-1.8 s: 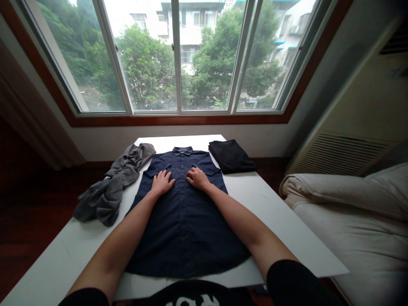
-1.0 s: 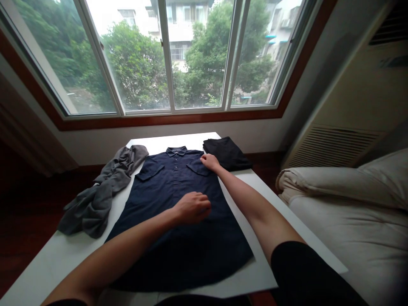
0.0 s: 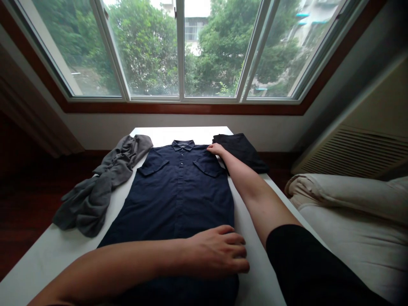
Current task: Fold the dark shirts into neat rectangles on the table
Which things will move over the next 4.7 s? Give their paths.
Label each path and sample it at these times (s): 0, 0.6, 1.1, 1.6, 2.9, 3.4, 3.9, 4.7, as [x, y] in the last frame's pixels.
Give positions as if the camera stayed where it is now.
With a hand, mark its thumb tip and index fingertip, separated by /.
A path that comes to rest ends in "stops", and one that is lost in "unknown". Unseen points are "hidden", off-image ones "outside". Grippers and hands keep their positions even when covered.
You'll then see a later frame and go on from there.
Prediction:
navy button-up shirt: [178, 200] [168, 202] [167, 201] [168, 205] [173, 200] [179, 200] [183, 201] [185, 202]
left hand: [238, 270]/[240, 269] [194, 281]/[193, 277] [190, 300]/[194, 279] [185, 293]/[183, 293] [151, 161]/[149, 158] [159, 156]/[156, 152] unknown
right hand: [209, 150]/[207, 151] [187, 138]/[188, 143] [178, 148]/[178, 145] [175, 158]/[178, 152] [99, 276]/[120, 267] [146, 268]/[138, 259] [177, 276]/[166, 278] [182, 284]/[183, 282]

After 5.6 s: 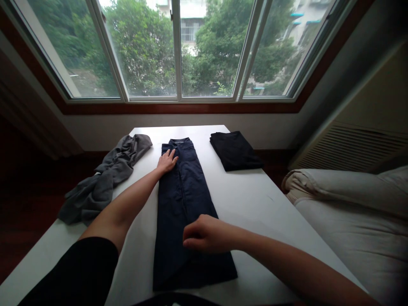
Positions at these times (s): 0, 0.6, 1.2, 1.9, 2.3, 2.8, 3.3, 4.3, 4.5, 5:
navy button-up shirt: [184, 196] [184, 199] [183, 203] [183, 203] [182, 203] [177, 227] [187, 242] [184, 216] [183, 221] [182, 224]
left hand: [178, 158]/[175, 152] [177, 161]/[177, 156] [166, 229]/[176, 211] [140, 275]/[163, 253] [152, 263]/[171, 256] outside [145, 183]/[155, 192] [161, 189]/[161, 180] [164, 202]/[162, 187] [146, 275]/[161, 240]
right hand: [186, 248]/[186, 249] [175, 275]/[173, 260] [206, 222]/[199, 222] [212, 245]/[196, 229] [206, 259]/[193, 244] outside [222, 192]/[219, 194] [215, 222]/[210, 216] [220, 249]/[213, 233] [223, 259]/[209, 241]

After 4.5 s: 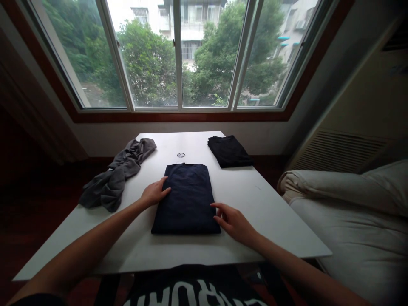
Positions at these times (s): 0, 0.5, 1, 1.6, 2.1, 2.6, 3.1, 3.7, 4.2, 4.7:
navy button-up shirt: [186, 198] [186, 198] [187, 198] [187, 193] [220, 195] [243, 110] [232, 149] stops
left hand: [170, 188]/[168, 177] [160, 231]/[169, 212] [157, 229]/[165, 222] [166, 213]/[167, 216] [190, 135]/[188, 140] [223, 82]/[223, 89] [224, 165]/[226, 169] [186, 167]/[187, 165] [142, 165]/[139, 165] [151, 164]/[146, 162]
right hand: [215, 217]/[210, 207] [218, 225]/[207, 211] [212, 226]/[200, 217] [219, 216]/[208, 214] [283, 153]/[277, 153] [283, 78]/[280, 83] [255, 156]/[250, 157] [223, 159]/[224, 154] [204, 161]/[204, 158] [200, 167]/[199, 165]

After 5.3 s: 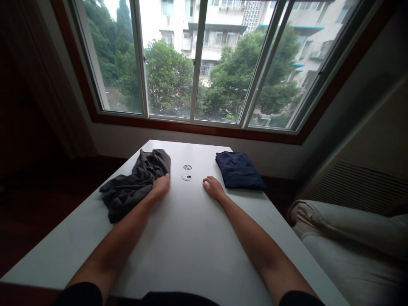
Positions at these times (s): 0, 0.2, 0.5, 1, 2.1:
crumpled gray shirt: [137, 182] [162, 190] [178, 204] [177, 201] [175, 193]
left hand: [169, 183]/[169, 182] [198, 202]/[198, 201] [201, 194]/[201, 197] [179, 185]/[175, 181] [135, 172]/[134, 170]
right hand: [205, 185]/[203, 182] [206, 182]/[204, 181] [205, 180]/[202, 179] [189, 193]/[193, 191] [225, 176]/[224, 173]

